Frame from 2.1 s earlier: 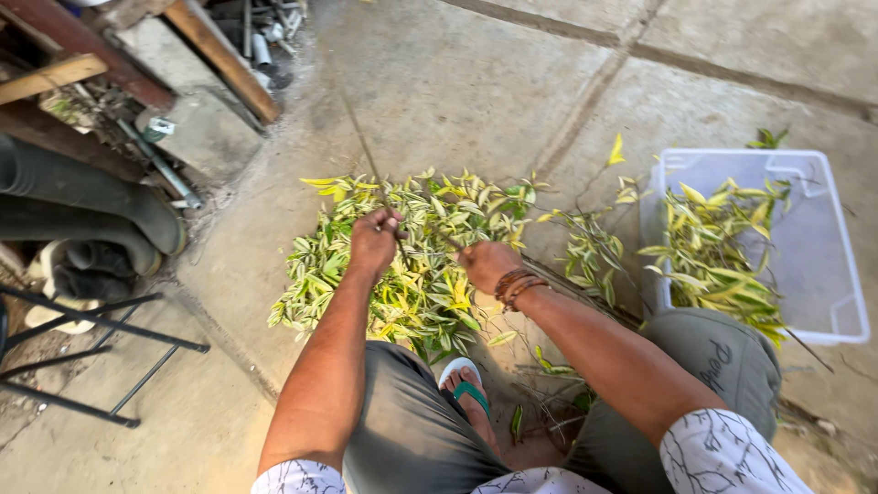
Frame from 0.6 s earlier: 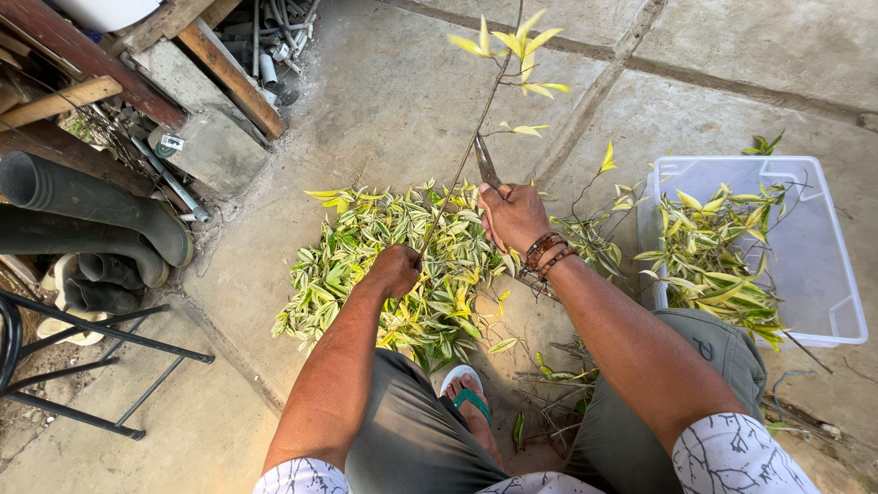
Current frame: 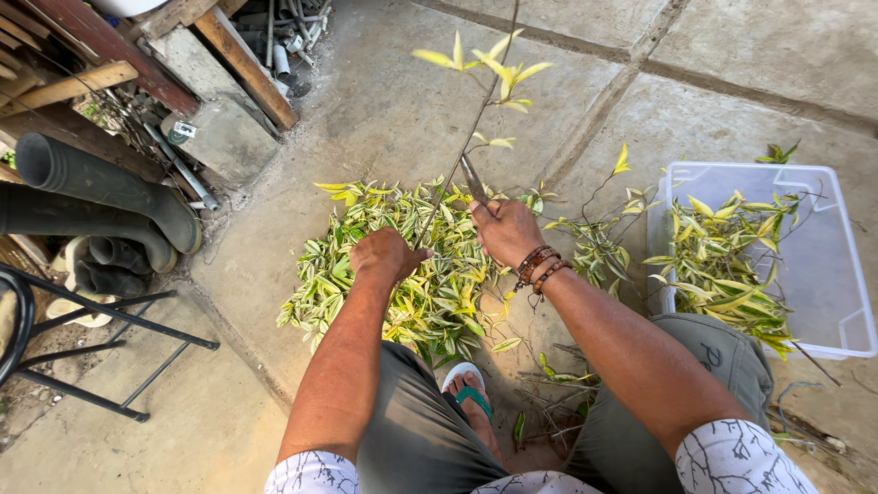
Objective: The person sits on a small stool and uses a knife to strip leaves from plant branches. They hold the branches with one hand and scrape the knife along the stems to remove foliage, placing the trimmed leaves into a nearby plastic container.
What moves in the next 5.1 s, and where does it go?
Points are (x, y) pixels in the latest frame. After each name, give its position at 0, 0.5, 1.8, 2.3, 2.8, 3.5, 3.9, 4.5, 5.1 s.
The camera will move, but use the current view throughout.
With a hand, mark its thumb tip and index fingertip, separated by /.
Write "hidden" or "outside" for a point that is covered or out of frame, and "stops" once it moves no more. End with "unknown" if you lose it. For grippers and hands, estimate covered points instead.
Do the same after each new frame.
wooden-handled cutting shears: (477, 189) (451, 220) (480, 205) (489, 223) (493, 248) (489, 224) (482, 237) (477, 252) (482, 244)
long thin leafy branch: (468, 143) (437, 169) (430, 196) (415, 215) (339, 277) (377, 241) (349, 268) (323, 273) (310, 277)
left hand: (432, 254)/(389, 247) (427, 228)/(424, 234) (406, 228)/(403, 223) (406, 222)/(408, 221) (393, 234)/(392, 233) (356, 257)/(350, 247) (367, 267)/(360, 255) (368, 264)/(364, 254) (355, 273)/(349, 256)
right hand: (472, 204)/(477, 230) (450, 235)/(470, 260) (478, 213)/(476, 232) (493, 198)/(486, 224) (483, 223)/(484, 242) (498, 237)/(515, 237) (497, 246)/(505, 245) (488, 259)/(503, 255) (493, 254)/(508, 250)

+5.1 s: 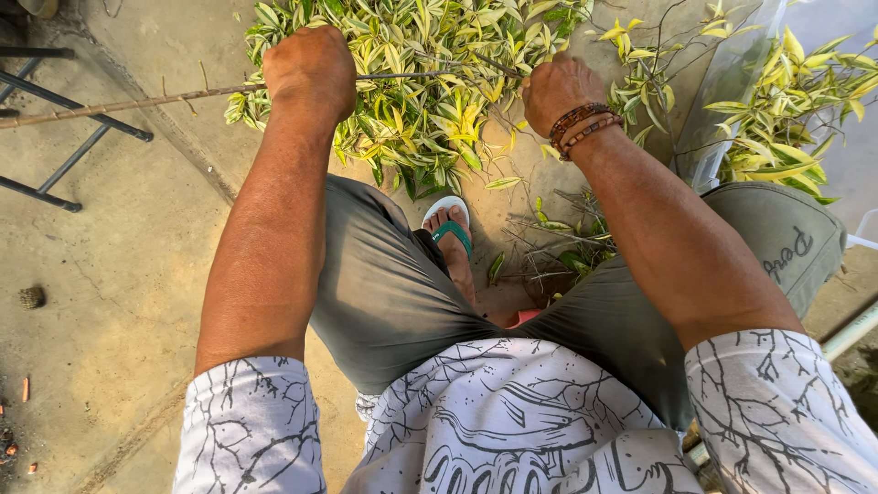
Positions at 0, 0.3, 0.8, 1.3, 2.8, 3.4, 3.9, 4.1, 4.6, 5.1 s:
wooden-handled cutting shears: (512, 73) (502, 87) (487, 97) (484, 110) (489, 101) (485, 106) (479, 120) (479, 127) (477, 133) (522, 122)
long thin leafy branch: (268, 86) (274, 86) (281, 84) (288, 76) (266, 120) (272, 119) (273, 119) (275, 116) (269, 114) (232, 139)
left hand: (334, 90)/(325, 61) (341, 84)/(332, 64) (353, 89)/(348, 70) (359, 87)/(357, 71) (338, 109)/(338, 94) (344, 111)/(345, 103) (345, 116)/(348, 111) (343, 117)/(346, 111) (339, 113)/(338, 107) (319, 126)/(311, 117)
right hand: (524, 90)/(545, 87) (512, 100)/(532, 95) (514, 112)/(520, 105) (491, 122)/(517, 114) (519, 113)/(527, 105) (508, 120)/(522, 110) (486, 130)/(516, 133) (484, 135)/(510, 138) (488, 140)/(509, 141) (526, 140)/(538, 137)

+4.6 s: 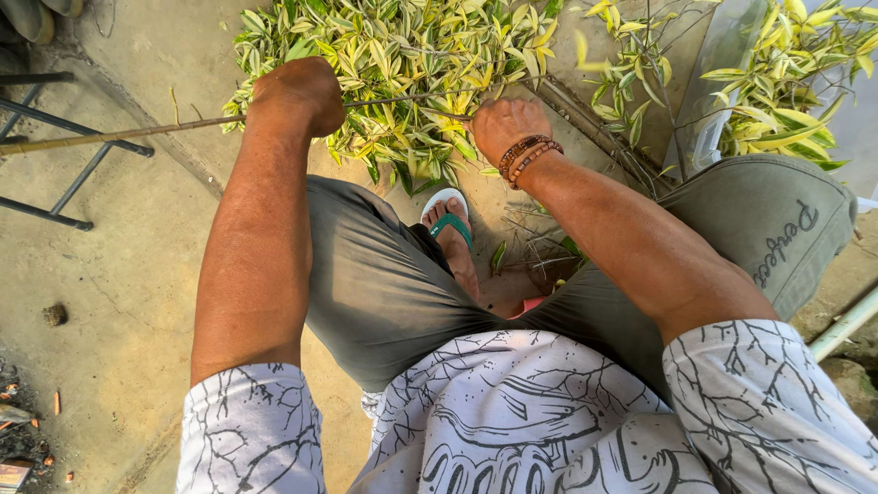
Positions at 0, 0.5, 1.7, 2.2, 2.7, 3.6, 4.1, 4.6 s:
wooden-handled cutting shears: (461, 118) (508, 103) (499, 97) (475, 118) (718, 3) outside outside (738, 227)
long thin leafy branch: (244, 118) (210, 147) (210, 156) (118, 212) hidden hidden hidden hidden
forked branch with yellow leaves: (648, 62) (648, 62) (648, 62) (648, 62) (648, 62) (648, 62) (676, 70) (685, 43)
left hand: (315, 110)/(314, 104) (296, 125)/(288, 117) (288, 136)/(285, 129) (220, 167)/(211, 162) outside (705, 141)/(700, 136) (696, 113)/(698, 113) (713, 79)/(718, 75)
right hand: (472, 124)/(494, 124) (513, 121)/(526, 117) (500, 112)/(511, 117) (480, 128)/(498, 136) outside/(683, 22) outside outside (742, 247)/(764, 265)

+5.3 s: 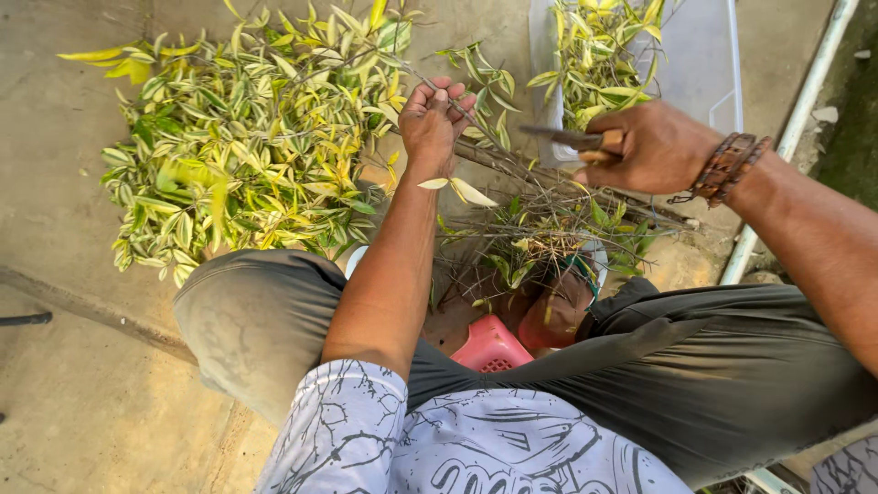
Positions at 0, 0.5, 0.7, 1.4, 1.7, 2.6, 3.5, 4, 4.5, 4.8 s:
wooden-handled cutting shears: (576, 140) (512, 128) (513, 112) (511, 129) (535, 83) (505, 121) (429, 122) (419, 128) (468, 114) (513, 89)
forked branch with yellow leaves: (398, 66) (388, 60) (382, 62) (332, 88) (302, 145) (314, 74) (301, 72) (305, 70) (331, 62) (345, 60)
left hand: (441, 91)/(446, 84) (424, 87)/(435, 76) (421, 87)/(430, 75) (342, 105)/(334, 104) (314, 159)/(320, 157) (363, 72)/(365, 69) (347, 71)/(349, 67) (343, 69)/(346, 65) (353, 91)/(356, 84) (367, 95)/(364, 89)
right hand: (583, 180)/(597, 161) (509, 149)/(524, 125) (509, 154)/(514, 131) (501, 161)/(523, 153) (525, 123)/(532, 119) (506, 136)/(541, 129) (451, 127)/(475, 112) (428, 142)/(464, 130) (480, 127)/(522, 131) (526, 107)/(555, 110)

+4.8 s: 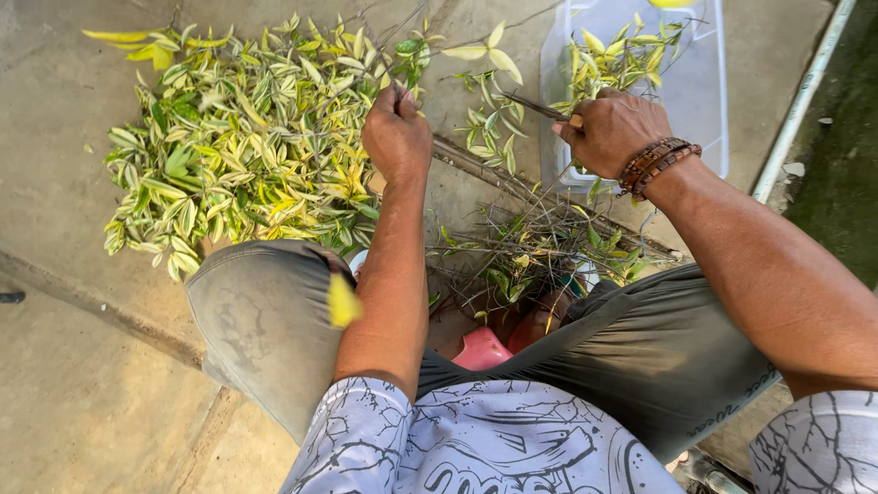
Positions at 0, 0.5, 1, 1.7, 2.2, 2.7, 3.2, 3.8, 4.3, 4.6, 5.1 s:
wooden-handled cutting shears: (546, 111) (555, 101) (529, 97) (531, 113) (555, 77) (555, 70) (540, 77) (553, 76) stops
forked branch with yellow leaves: (387, 66) (385, 70) (381, 71) (379, 77) (387, 74) (402, 71) (401, 71) (404, 77) (409, 83) (409, 85) (402, 83)
left hand: (407, 99)/(405, 94) (402, 103)/(399, 101) (397, 106)/(395, 107) (390, 110)/(386, 105) (400, 109)/(398, 105) (411, 109)/(410, 105) (411, 110)/(408, 105) (413, 112)/(411, 108) (416, 114)/(412, 109) (415, 115)/(412, 109) (408, 116)/(405, 111)
right hand: (557, 128)/(581, 134) (559, 126)/(572, 150) (529, 118)/(546, 148) (535, 131)/(559, 143) (551, 99)/(577, 127) (549, 89)/(584, 139) (539, 91)/(573, 131) (550, 97)/(584, 137) (547, 93)/(567, 126) (545, 94)/(556, 120) (545, 92)/(564, 131)

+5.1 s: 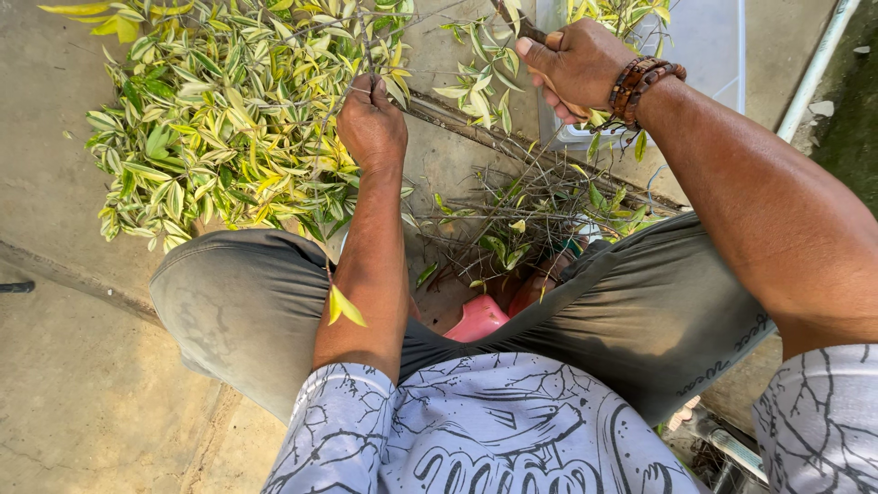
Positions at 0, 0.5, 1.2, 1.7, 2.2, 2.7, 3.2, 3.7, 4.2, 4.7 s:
wooden-handled cutting shears: (528, 29) (533, 16) (507, 64) (494, 62) (483, 82) (482, 73) (502, 50) (482, 100) (484, 82) (482, 84)
forked branch with yellow leaves: (368, 48) (347, 56) (355, 56) (374, 61) (413, 65) (423, 64) (384, 68) (395, 70) (401, 67) (405, 65)
left hand: (379, 84)/(376, 79) (361, 94)/(360, 90) (367, 93)/(363, 91) (379, 105)/(377, 98) (406, 104)/(408, 98) (418, 100)/(417, 98) (393, 105)/(387, 99) (406, 101)/(400, 97) (414, 100)/(408, 95) (419, 100)/(416, 97)
right hand: (522, 46)/(547, 90) (529, 38)/(552, 80) (515, 93)/(549, 102) (506, 82)/(523, 82) (493, 104)/(514, 125) (481, 90)/(520, 109) (501, 74)/(538, 85) (485, 123)/(524, 135) (487, 107)/(518, 117) (486, 109)/(518, 122)

